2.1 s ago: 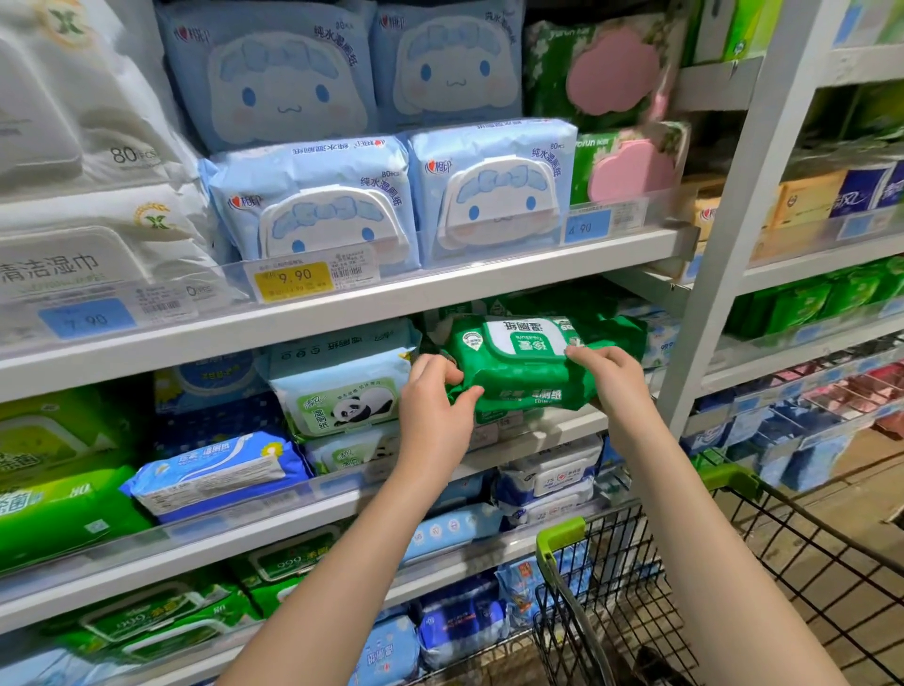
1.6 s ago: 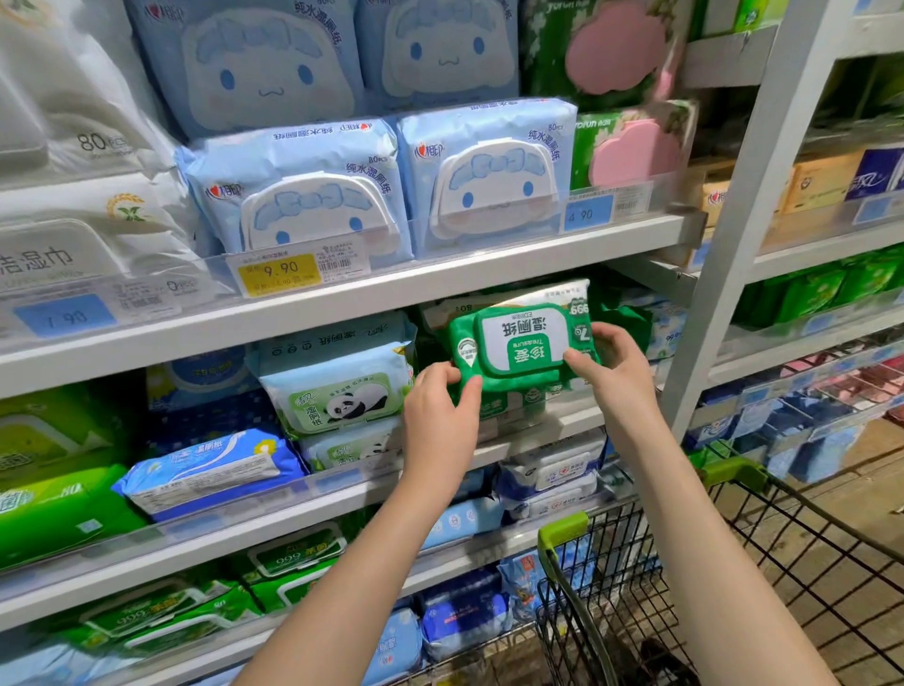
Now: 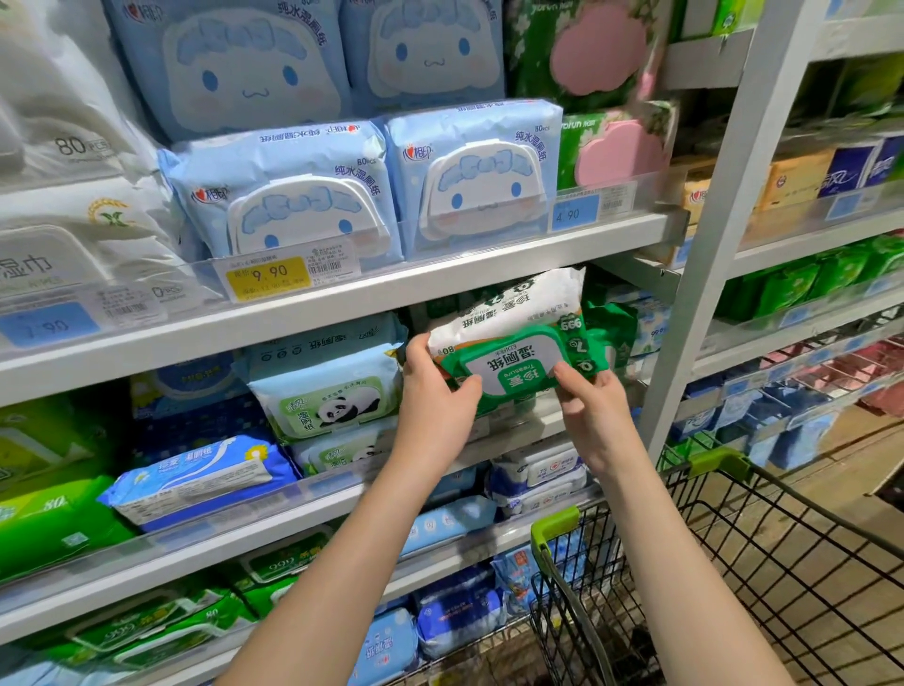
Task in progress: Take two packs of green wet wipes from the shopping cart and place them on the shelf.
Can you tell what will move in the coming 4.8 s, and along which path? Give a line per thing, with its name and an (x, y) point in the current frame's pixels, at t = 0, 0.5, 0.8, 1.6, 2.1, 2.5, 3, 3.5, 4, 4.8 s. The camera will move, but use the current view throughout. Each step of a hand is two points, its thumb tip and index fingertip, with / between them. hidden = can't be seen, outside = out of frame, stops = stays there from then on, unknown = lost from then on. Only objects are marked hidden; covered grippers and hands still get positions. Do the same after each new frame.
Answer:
dark green wet wipes pack: (511, 347) (528, 335) (516, 338) (481, 332) (479, 328) (483, 327) (481, 326) (469, 326) stops
left hand: (475, 375)/(438, 332) (473, 372)/(432, 332) (466, 371)/(448, 342) (441, 354)/(427, 366) (459, 386)/(434, 350) (467, 389)/(433, 340) (466, 387)/(429, 337) (458, 392)/(421, 339) (326, 432)/(307, 397) (317, 437)/(284, 379)
right hand: (544, 367)/(552, 343) (529, 368)/(557, 284) (484, 379)/(481, 299) (494, 356)/(534, 323) (495, 349)/(527, 325) (498, 355)/(529, 331) (495, 355)/(524, 339) (486, 348)/(519, 330) (394, 389)/(402, 360) (370, 411)/(396, 350)

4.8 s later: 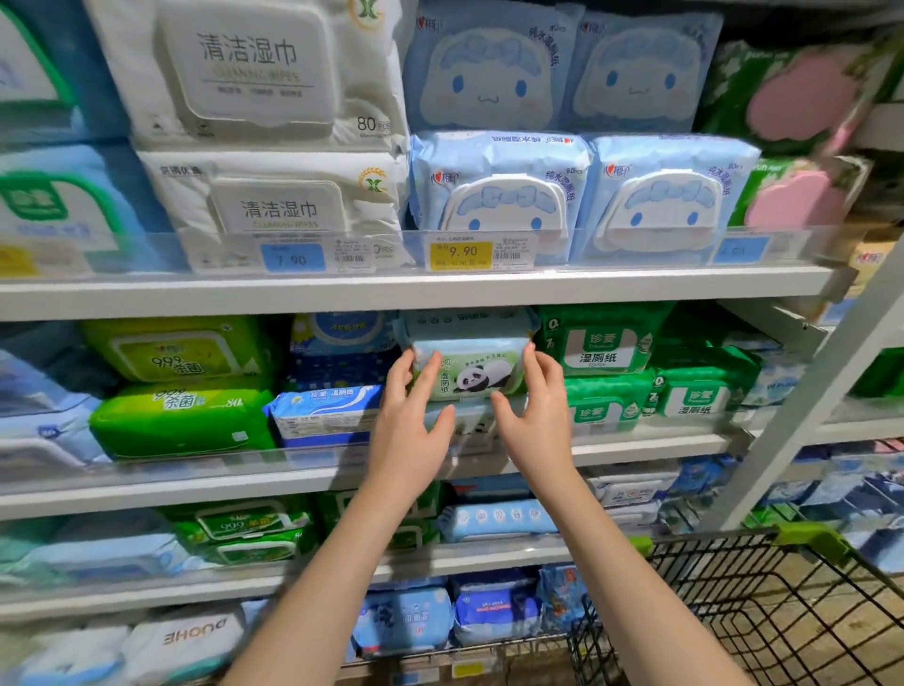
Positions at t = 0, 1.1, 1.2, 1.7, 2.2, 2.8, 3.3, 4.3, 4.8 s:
lime green wet wipes pack: (186, 421) (227, 414) (231, 414) (242, 416) (247, 416) (247, 416) (233, 418) (241, 423) (243, 423)
left hand: (452, 401)/(436, 344) (67, 459)/(74, 418) (85, 460)/(93, 417) (139, 436)/(123, 391) (136, 441)/(128, 422) (124, 438)/(95, 445) (106, 442)/(85, 447) (159, 394)/(178, 377) (165, 392)/(174, 388)
right hand: (495, 391)/(528, 342) (197, 447)/(221, 408) (215, 447)/(230, 410) (238, 424)/(242, 405) (245, 404)/(284, 398) (252, 398)/(259, 407) (232, 414)/(231, 415) (247, 398)/(253, 401) (248, 387)/(257, 388)

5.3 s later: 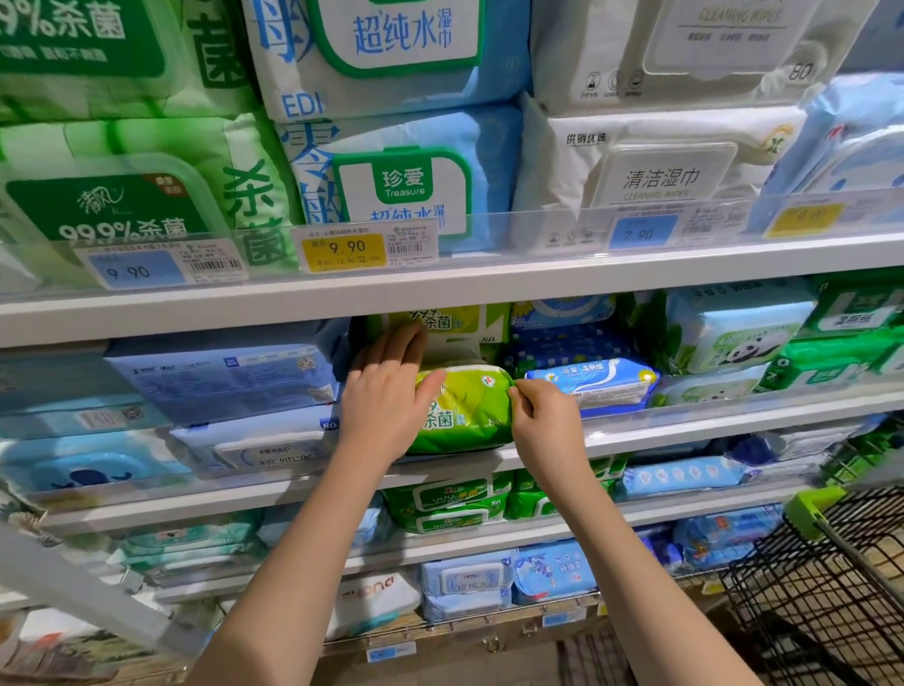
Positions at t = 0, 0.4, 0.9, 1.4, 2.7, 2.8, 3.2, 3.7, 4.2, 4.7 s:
lime green wet wipes pack: (444, 410) (445, 409) (442, 404) (443, 404) (445, 424) (445, 427) (446, 432) (455, 425) (444, 372) (442, 389)
left hand: (438, 367)/(410, 381) (441, 378)/(420, 374) (427, 372)/(399, 378) (429, 367)/(414, 364) (427, 467)/(424, 401) (425, 472)/(426, 405) (418, 440)/(378, 395) (415, 438)/(362, 397) (428, 398)/(349, 359) (438, 419)/(350, 362)
right hand: (514, 388)/(510, 409) (516, 392)/(514, 412) (506, 371)/(505, 383) (458, 361)/(478, 349) (504, 375)/(523, 404) (493, 382)/(516, 397) (482, 406)/(492, 413) (486, 437)/(523, 393) (473, 401)/(508, 341) (476, 416)/(506, 361)

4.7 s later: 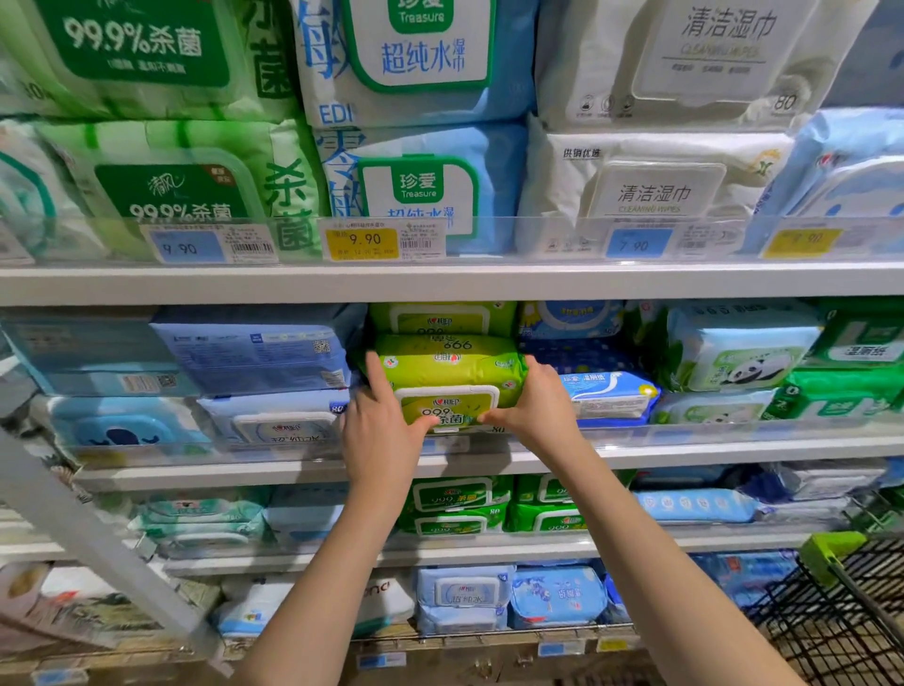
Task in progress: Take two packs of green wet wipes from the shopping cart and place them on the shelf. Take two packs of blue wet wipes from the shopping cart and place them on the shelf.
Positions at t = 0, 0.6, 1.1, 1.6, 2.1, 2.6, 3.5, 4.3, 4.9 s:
lime green wet wipes pack: (446, 386) (444, 389) (446, 400) stops
left hand: (439, 413)/(363, 352) (433, 440)/(393, 372) (427, 437)/(400, 388) (441, 418)/(409, 356) (441, 377)/(400, 369) (430, 356)/(409, 357) (430, 382)/(392, 346) (176, 333)/(188, 363) (186, 366)/(180, 355)
right hand: (476, 415)/(510, 366) (483, 439)/(498, 375) (475, 423)/(499, 373) (459, 401)/(482, 359) (476, 366)/(503, 352) (481, 346)/(499, 358) (468, 380)/(493, 356) (310, 316)/(328, 341) (308, 349)/(320, 356)

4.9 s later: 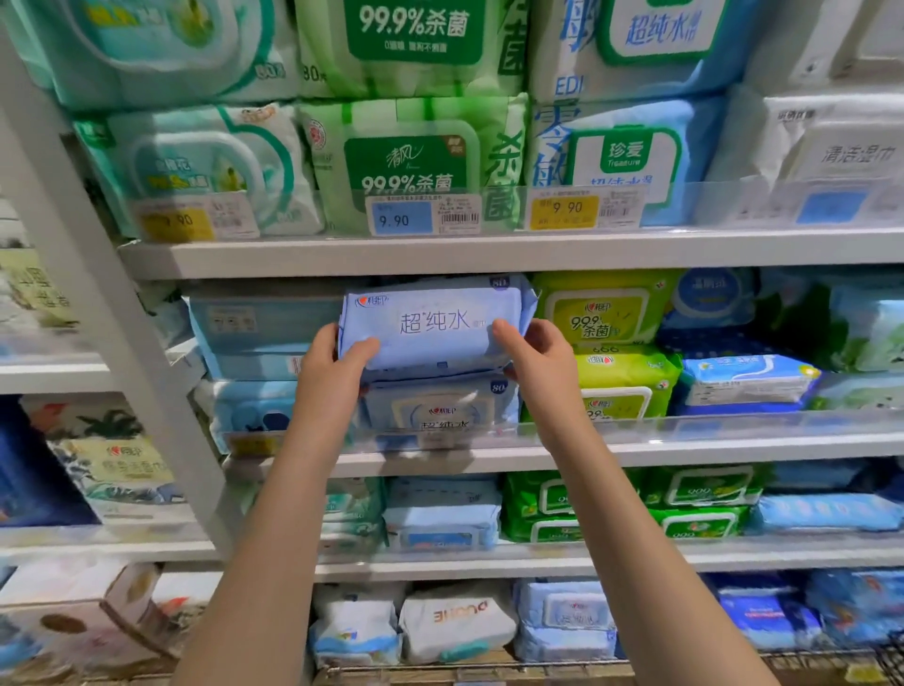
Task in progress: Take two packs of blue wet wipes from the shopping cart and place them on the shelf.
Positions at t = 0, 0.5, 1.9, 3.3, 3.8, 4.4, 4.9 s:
lavender-blue wet wipes pack: (435, 324) (446, 341) (441, 325) stops
left hand: (373, 339)/(371, 327) (385, 360)/(355, 326) (411, 348)/(369, 320) (365, 354)/(343, 326) (284, 339)/(270, 322) (273, 365)/(254, 318) (271, 392)/(255, 331)
right hand: (494, 320)/(497, 330) (506, 351)/(505, 335) (502, 351)/(513, 344) (474, 365)/(511, 331) (359, 362)/(366, 348) (339, 337)/(347, 332) (325, 348)/(347, 384)

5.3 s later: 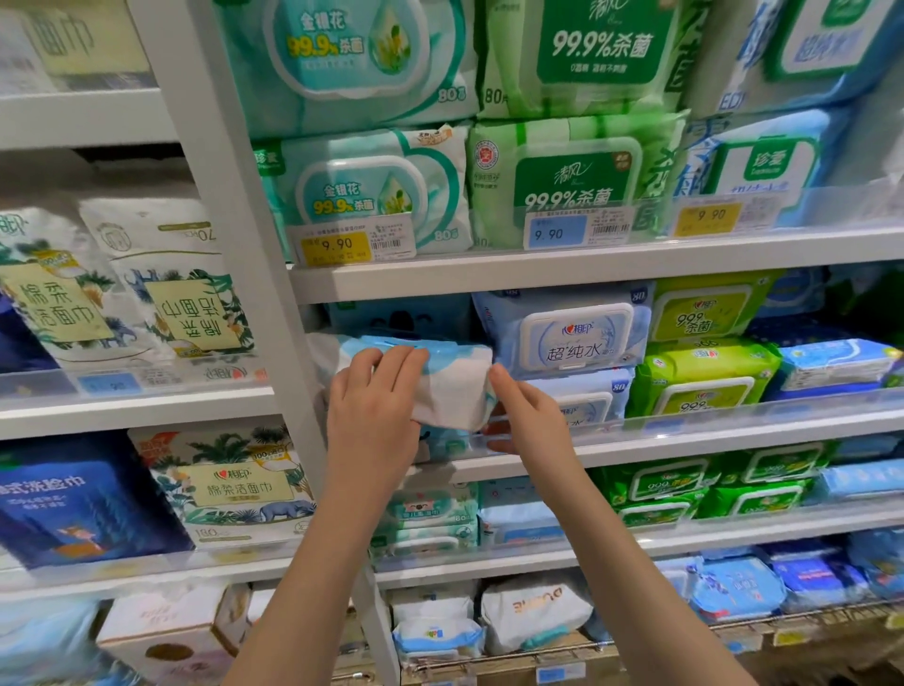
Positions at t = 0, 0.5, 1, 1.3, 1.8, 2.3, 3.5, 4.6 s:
blue koala wet wipes pack: (407, 379) (426, 399) (444, 404) (443, 403) (456, 387) (401, 359) (401, 347) (399, 345)
left hand: (388, 407)/(412, 353) (411, 433)/(421, 394) (437, 416)/(432, 362) (439, 431)/(442, 347) (440, 404)/(431, 333) (396, 382)/(386, 335) (402, 374)/(389, 340) (422, 393)/(403, 352)
right hand: (491, 367)/(483, 402) (475, 383)/(490, 398) (496, 400)/(521, 371) (494, 397)/(520, 361) (509, 384)/(536, 329) (452, 365)/(476, 307) (523, 351)/(542, 317) (528, 405)/(529, 344)

